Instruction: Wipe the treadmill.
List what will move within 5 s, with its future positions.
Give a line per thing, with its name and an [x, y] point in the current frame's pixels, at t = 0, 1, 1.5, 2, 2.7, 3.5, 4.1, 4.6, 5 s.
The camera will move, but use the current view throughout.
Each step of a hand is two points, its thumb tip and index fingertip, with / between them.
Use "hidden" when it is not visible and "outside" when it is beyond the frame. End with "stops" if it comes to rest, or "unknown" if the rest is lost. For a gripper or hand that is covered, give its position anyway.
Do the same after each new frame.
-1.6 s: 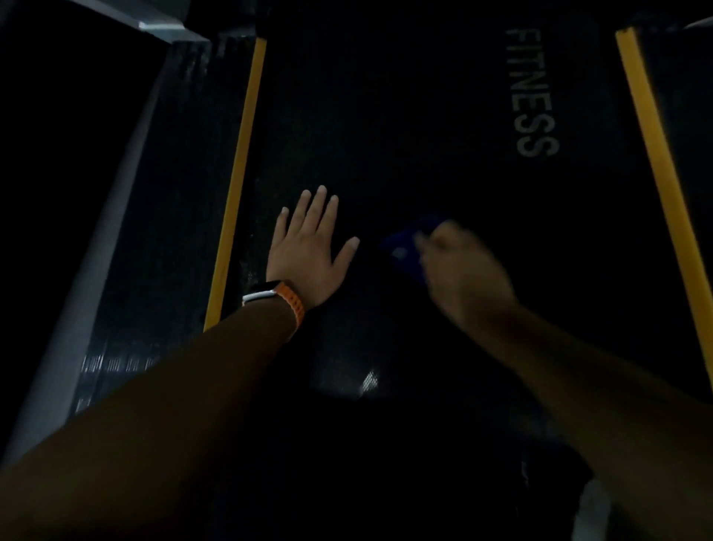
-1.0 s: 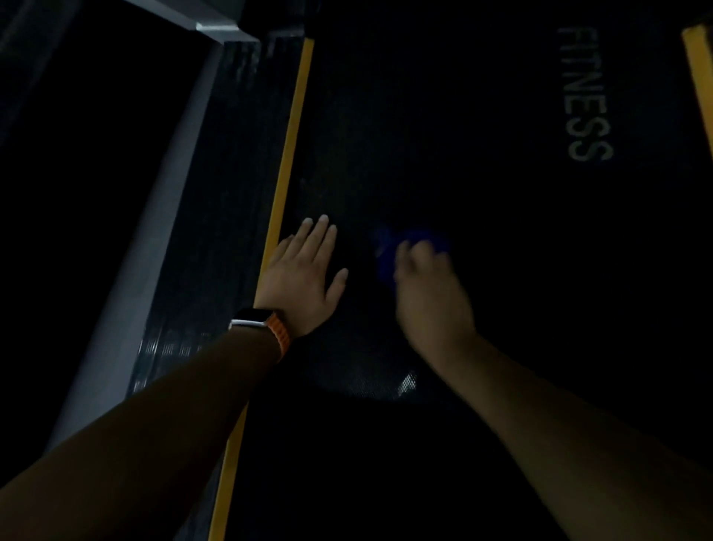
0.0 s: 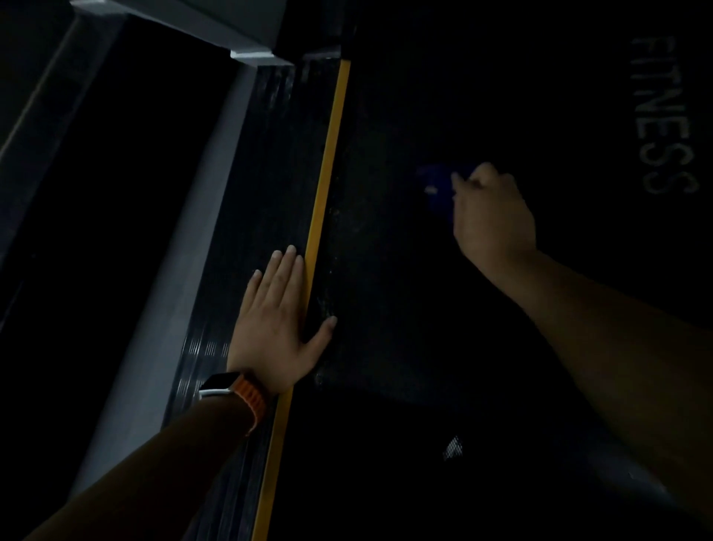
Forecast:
blue cleaning cloth: [448, 190] [336, 283] [328, 346] [345, 260] [332, 267] [307, 402] [310, 378] [325, 324] [323, 285]
left hand: [330, 312]/[294, 255] [319, 311]/[295, 255] [300, 313]/[294, 262] stops
right hand: [457, 217]/[460, 169] [353, 307]/[326, 285] [354, 358]/[321, 332] [364, 284]/[352, 258] [356, 267]/[328, 255] [330, 435]/[293, 414] [331, 386]/[315, 369] [354, 318]/[332, 307] [348, 278]/[330, 265]

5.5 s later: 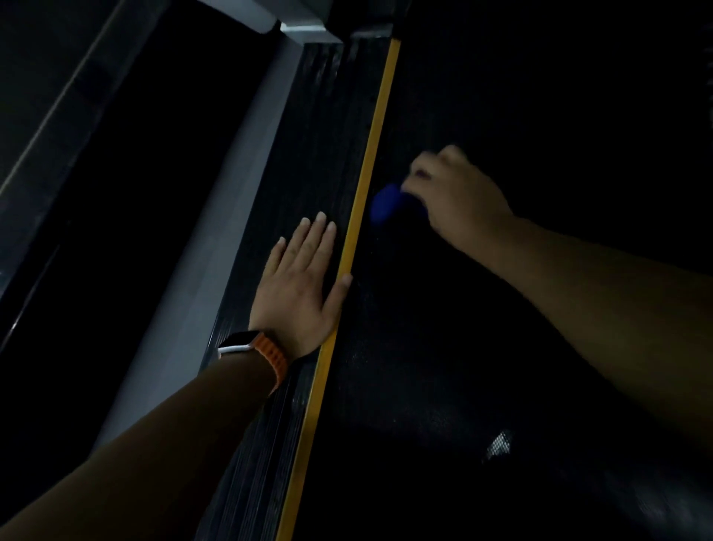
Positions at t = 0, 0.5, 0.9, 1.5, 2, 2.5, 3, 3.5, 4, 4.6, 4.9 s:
blue cleaning cloth: [392, 201] [388, 152] [382, 168] [388, 137] [402, 105] [397, 144] [386, 185] [448, 53] [413, 62] [492, 104] [407, 118]
left hand: [347, 272]/[330, 221] [369, 239]/[354, 180] [375, 240]/[356, 177] [373, 239]/[356, 179] [373, 238]/[355, 182] [371, 235]/[355, 183] [370, 241]/[357, 179] [401, 144]/[382, 89] [402, 144]/[383, 86] [398, 145]/[383, 87] [396, 147]/[384, 87]
right hand: [424, 199]/[402, 185] [405, 155]/[395, 147] [396, 159]/[378, 152] [397, 143]/[386, 130] [415, 111]/[407, 109] [407, 157]/[394, 152] [406, 207]/[388, 193] [447, 74]/[436, 66] [418, 101]/[407, 89] [519, 150]/[511, 115] [411, 160]/[400, 141]

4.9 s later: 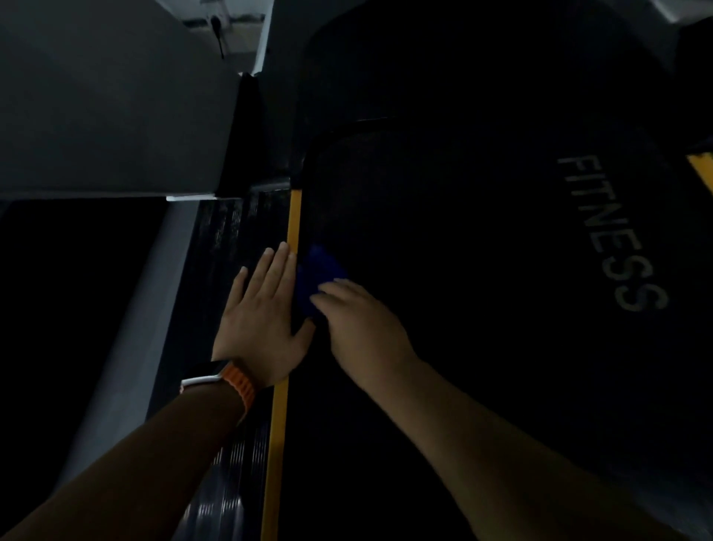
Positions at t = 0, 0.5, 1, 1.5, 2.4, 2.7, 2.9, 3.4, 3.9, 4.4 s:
blue cleaning cloth: [319, 280] [352, 279] [395, 273] [343, 333] [621, 387] [483, 377] [612, 328] [544, 262] [466, 215] [447, 203]
left hand: [312, 313]/[289, 248] [311, 314]/[289, 248] [310, 313]/[289, 249] [304, 311]/[288, 251] [388, 380]/[361, 330] [411, 388]/[378, 335] [411, 386]/[386, 335] stops
right hand: [331, 324]/[316, 303] [337, 326]/[343, 277] [374, 313]/[381, 276] [335, 396]/[335, 336] [625, 460]/[633, 410] [522, 424]/[512, 366] [586, 386]/[602, 337] [519, 299]/[537, 252] [451, 260]/[456, 210] [442, 247]/[432, 196]

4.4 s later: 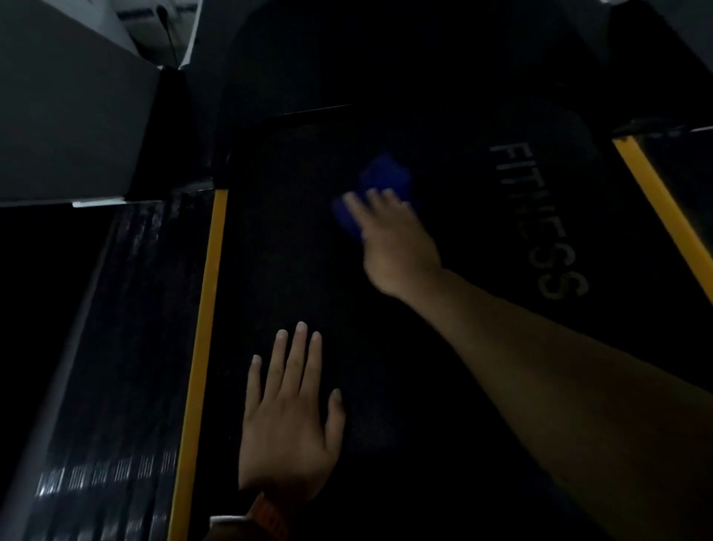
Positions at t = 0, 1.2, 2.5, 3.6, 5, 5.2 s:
blue cleaning cloth: [374, 196] [589, 189] outside outside outside outside
left hand: [332, 391]/[312, 339] [427, 327]/[388, 281] [427, 346]/[387, 298] [428, 452]/[389, 390] outside outside
right hand: [372, 241]/[358, 189] [588, 233]/[586, 198] outside outside outside outside

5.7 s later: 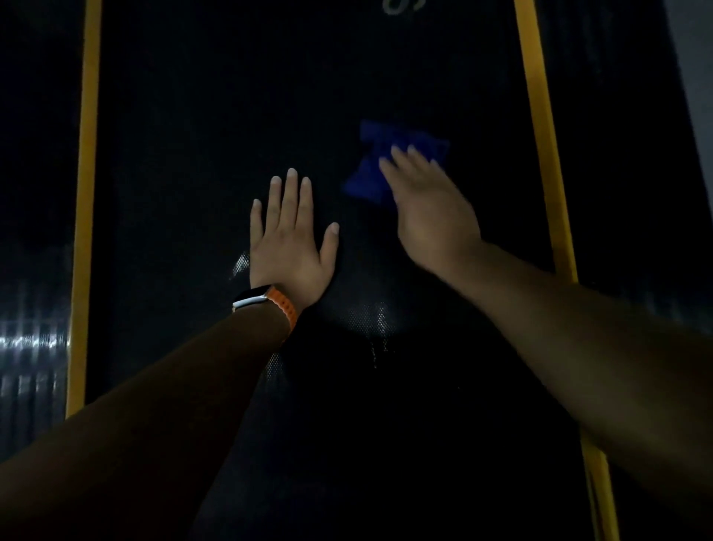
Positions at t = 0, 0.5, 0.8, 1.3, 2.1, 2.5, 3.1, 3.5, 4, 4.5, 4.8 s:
blue cleaning cloth: [392, 163] [368, 246] [370, 192] [367, 215] [364, 219] [407, 323] [452, 292] [410, 300] [380, 324] [400, 322] [413, 185]
right hand: [409, 207]/[391, 157] [381, 273]/[353, 234] [385, 235]/[370, 200] [364, 249]/[369, 233] [367, 222]/[376, 214] [419, 379]/[409, 342] [449, 329]/[452, 316] [412, 350]/[391, 318] [390, 383]/[371, 374] [394, 394]/[383, 369] [415, 228]/[402, 215]

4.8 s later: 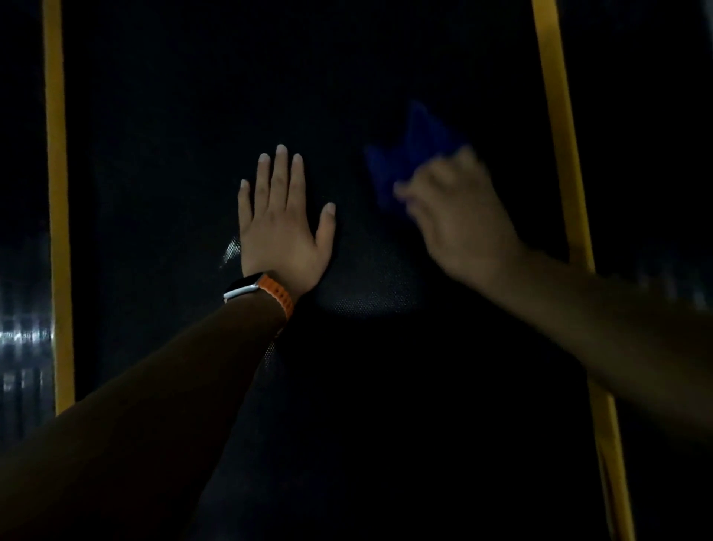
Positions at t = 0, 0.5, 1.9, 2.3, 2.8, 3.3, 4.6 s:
blue cleaning cloth: [414, 157] [439, 187] [329, 188] [321, 332] [292, 325] [286, 291] [339, 336]
left hand: [326, 201]/[289, 156] [326, 201]/[289, 156] [226, 274]/[188, 231] stops
right hand: [418, 205]/[403, 191] [432, 227]/[429, 213] [339, 211]/[344, 198] [340, 357]/[308, 336] [324, 339]/[283, 328] [321, 314]/[283, 295] [373, 389]/[326, 365]

